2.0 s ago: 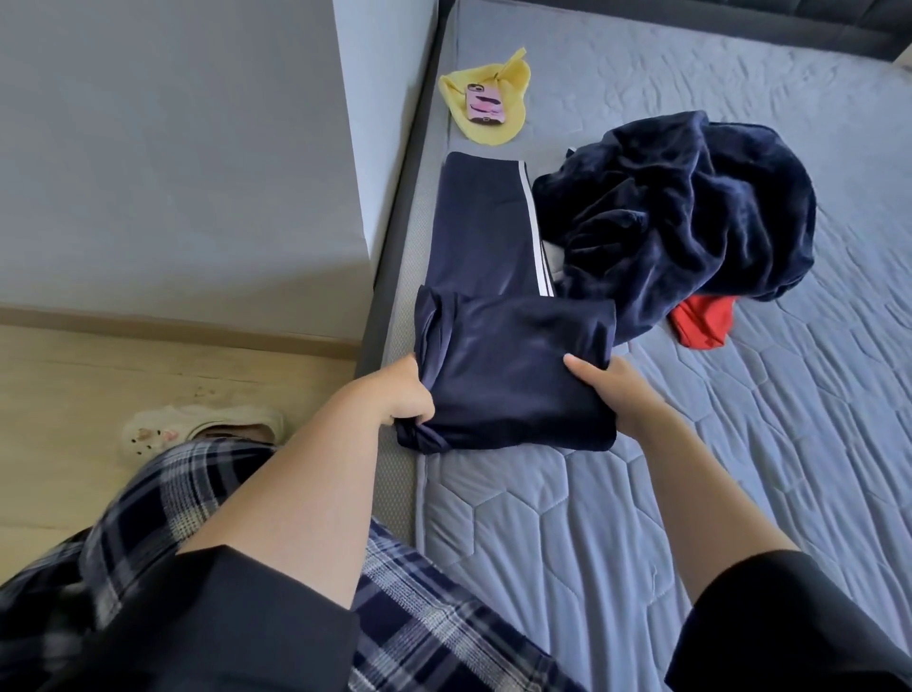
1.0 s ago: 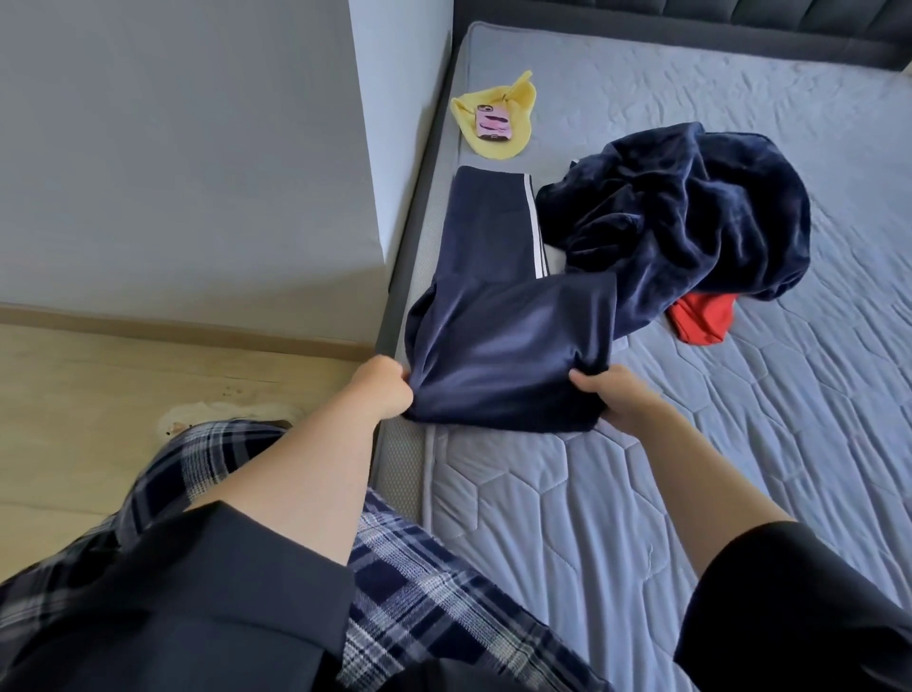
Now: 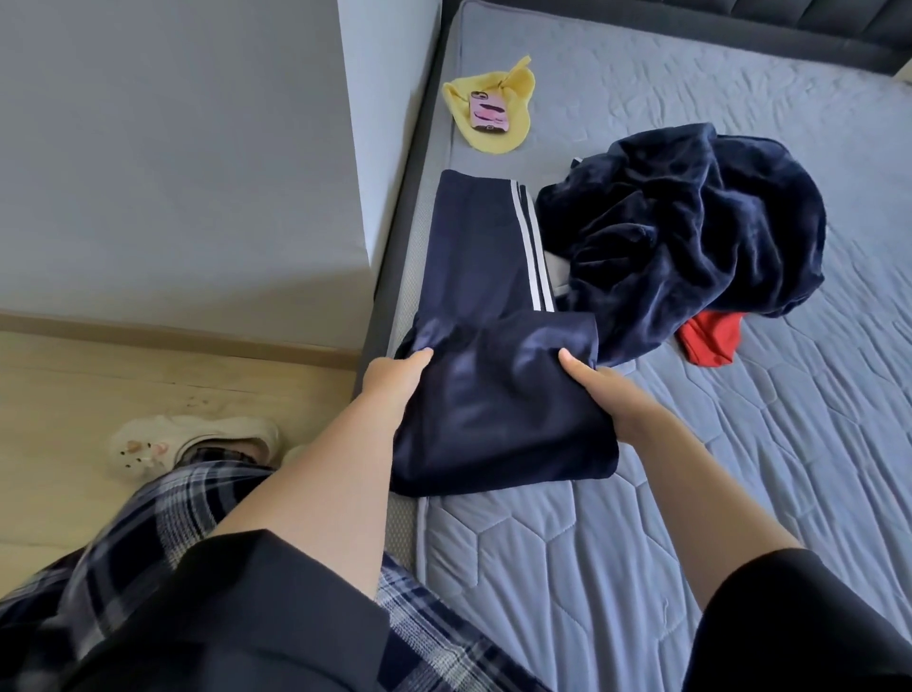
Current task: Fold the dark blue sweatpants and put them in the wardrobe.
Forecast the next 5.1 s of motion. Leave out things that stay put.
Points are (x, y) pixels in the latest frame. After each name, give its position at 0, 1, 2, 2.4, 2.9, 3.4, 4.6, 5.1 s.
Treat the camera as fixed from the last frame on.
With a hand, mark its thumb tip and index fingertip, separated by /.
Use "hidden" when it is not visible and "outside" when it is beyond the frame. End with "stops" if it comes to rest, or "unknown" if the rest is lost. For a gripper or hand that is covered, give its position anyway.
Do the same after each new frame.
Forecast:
dark blue sweatpants with white stripes: (494, 368) (487, 377) (528, 455) (491, 417) (481, 412) (486, 418) (492, 409) (492, 405)
left hand: (430, 349)/(410, 365) (460, 381)/(457, 344) (423, 410)/(423, 420) (409, 305)/(399, 333) (403, 376)/(383, 337) (402, 392)/(394, 364) (422, 322)/(397, 360) (373, 343)/(343, 325)
right hand: (554, 347)/(547, 369) (501, 411)/(505, 380) (599, 424)/(563, 434) (496, 322)/(487, 326) (499, 359)/(490, 323) (460, 357)/(481, 341) (484, 351)/(476, 338) (554, 315)/(520, 290)

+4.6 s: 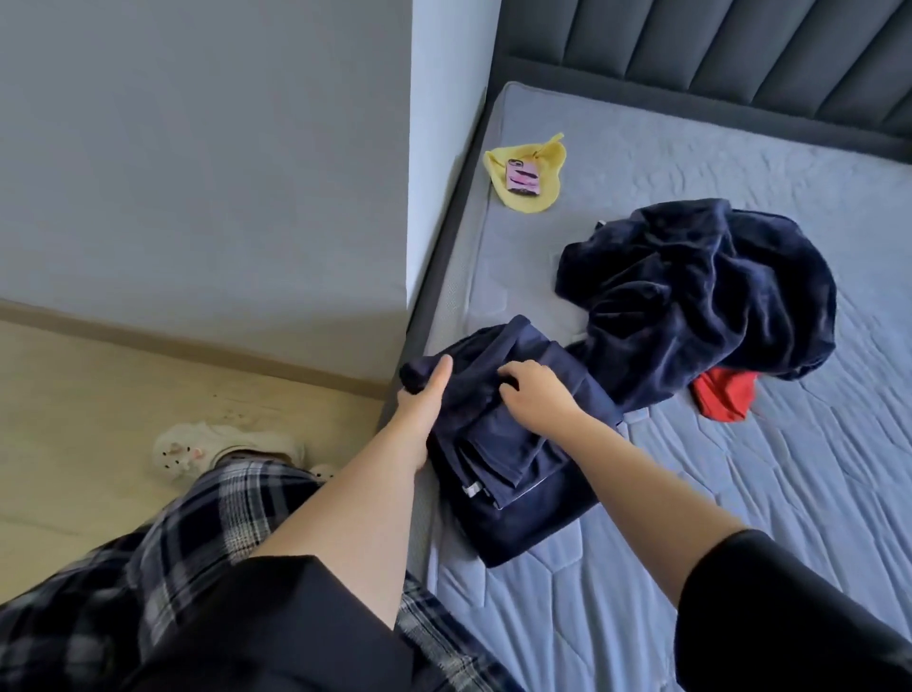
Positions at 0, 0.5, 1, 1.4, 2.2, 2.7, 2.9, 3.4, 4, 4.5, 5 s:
dark blue sweatpants with white stripes: (510, 439) (510, 435) (511, 440) (518, 438) (507, 450) (502, 447) (505, 445) (504, 448) (507, 447) (505, 447) (527, 454)
left hand: (453, 353)/(425, 387) (407, 369)/(382, 350) (491, 433)/(489, 434) (424, 384)/(425, 384) (411, 394)/(384, 424) (454, 422)/(422, 414) (466, 406)/(456, 400) (445, 452)/(428, 442) (426, 397)/(411, 410) (457, 401)/(400, 407) (448, 399)/(439, 405)
right hand: (506, 384)/(499, 373) (573, 357)/(543, 333) (575, 380)/(550, 361) (545, 343)/(555, 351) (546, 379)/(542, 387) (541, 408)/(552, 362) (529, 480)/(512, 409) (591, 452)/(555, 440) (511, 436)/(498, 410) (515, 382)/(514, 355) (539, 383)/(539, 402)

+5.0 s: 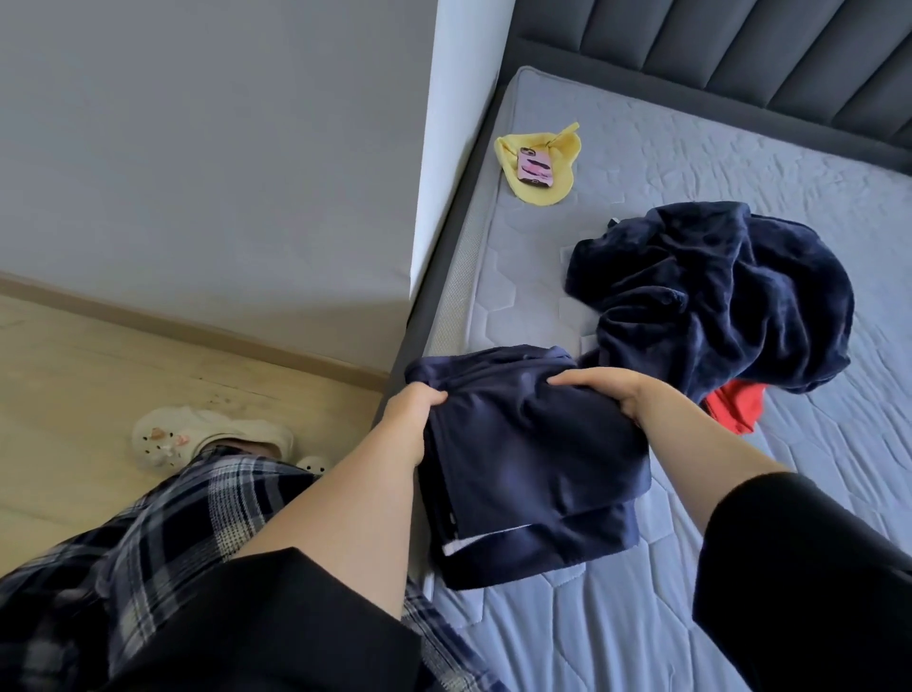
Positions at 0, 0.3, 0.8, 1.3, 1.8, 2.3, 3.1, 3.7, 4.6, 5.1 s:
dark blue sweatpants with white stripes: (530, 461) (519, 463) (514, 461) (513, 464) (501, 459) (509, 461) (541, 452) (544, 430) (509, 454) (498, 466)
left hand: (449, 398)/(439, 403) (427, 388)/(410, 344) (537, 487)/(526, 411) (529, 498)/(525, 419) (468, 421)/(453, 376) (464, 400)/(412, 409) (493, 365)/(488, 368) (397, 360)/(438, 392) (443, 321)/(482, 360) (449, 376)/(440, 371)
right hand: (548, 387)/(545, 406) (597, 407)/(580, 418) (583, 426)/(575, 416) (576, 372)/(573, 376) (527, 394)/(520, 373) (505, 389)/(510, 356) (555, 391)/(535, 387) (578, 379)/(569, 377) (502, 408)/(487, 419) (508, 437)/(498, 464)

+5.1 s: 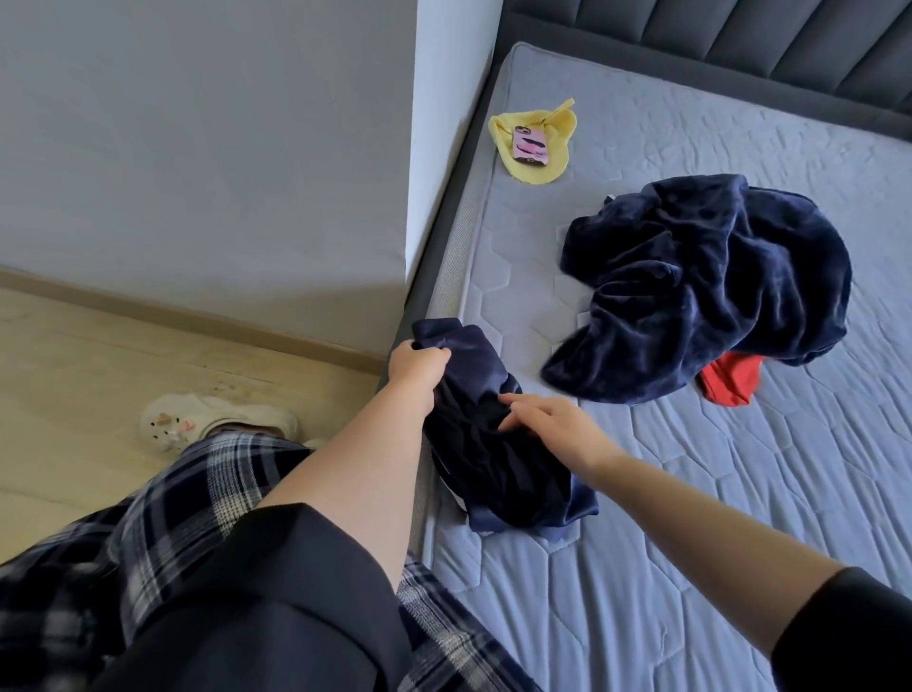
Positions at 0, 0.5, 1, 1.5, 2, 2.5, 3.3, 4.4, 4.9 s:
dark blue sweatpants with white stripes: (494, 439) (488, 395) (492, 413) (486, 421) (491, 418) (493, 418) (504, 386) outside hidden
left hand: (445, 354)/(436, 350) (423, 361)/(406, 354) (482, 376)/(493, 357) (475, 389)/(472, 348) (468, 379)/(457, 342) (478, 377)/(458, 338) (478, 339)/(470, 325) outside unknown
right hand: (502, 410)/(493, 436) (554, 490)/(530, 428) (538, 473)/(507, 452) (503, 409)/(510, 377) (569, 395)/(556, 411) (553, 433)/(532, 433) (561, 387)/(538, 383) outside unknown

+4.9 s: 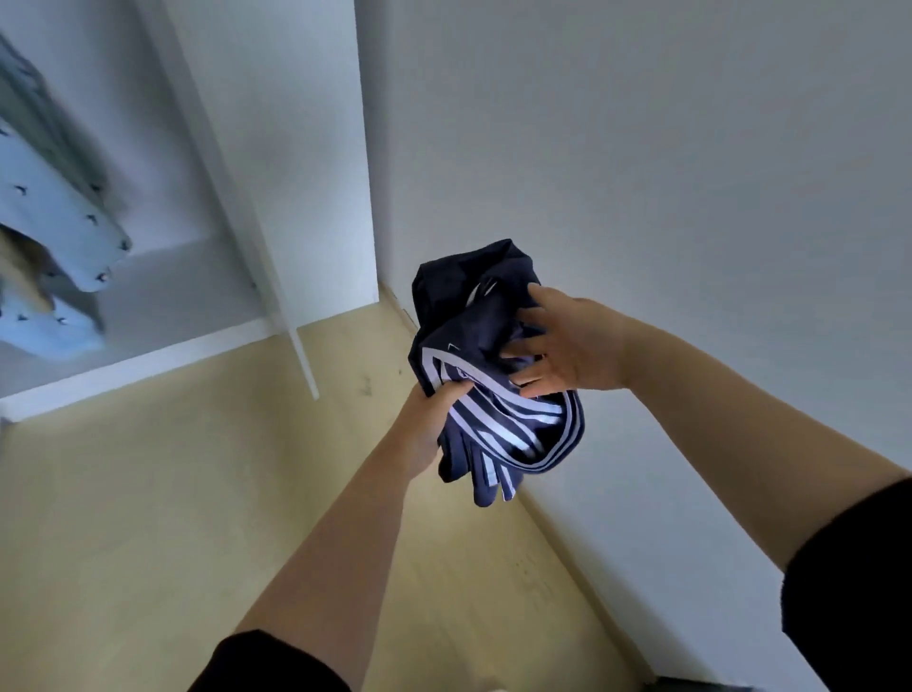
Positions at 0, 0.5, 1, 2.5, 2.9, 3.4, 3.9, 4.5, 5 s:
dark blue sweatpants with white stripes: (489, 371) (76, 176) outside outside outside outside outside outside outside
left hand: (472, 384)/(481, 371) (183, 230)/(225, 234) outside outside outside outside outside outside outside
right hand: (521, 290)/(502, 322) (295, 171)/(328, 190) outside outside outside outside outside outside outside

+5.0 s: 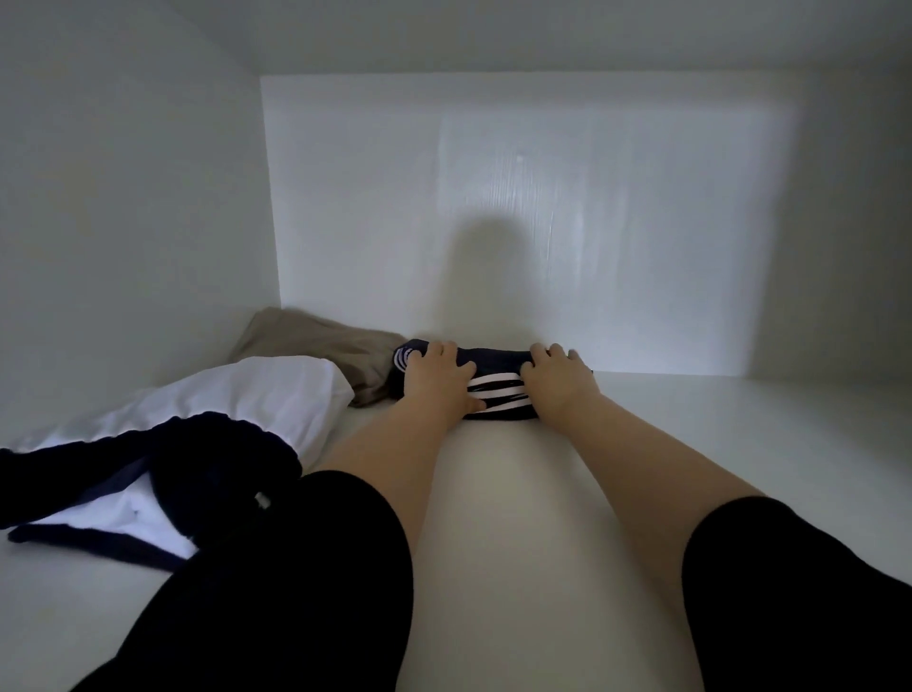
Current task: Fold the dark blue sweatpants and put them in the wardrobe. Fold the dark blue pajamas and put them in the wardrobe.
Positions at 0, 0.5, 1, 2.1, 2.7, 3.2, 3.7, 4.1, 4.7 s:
dark blue sweatpants with white stripes: (492, 381) (492, 360) (493, 377) hidden hidden hidden hidden hidden hidden
left hand: (483, 397)/(465, 360) (465, 387)/(450, 346) (472, 366)/(458, 307) unknown
right hand: (544, 391)/(533, 368) (534, 403)/(522, 376) (556, 397)/(549, 351) unknown

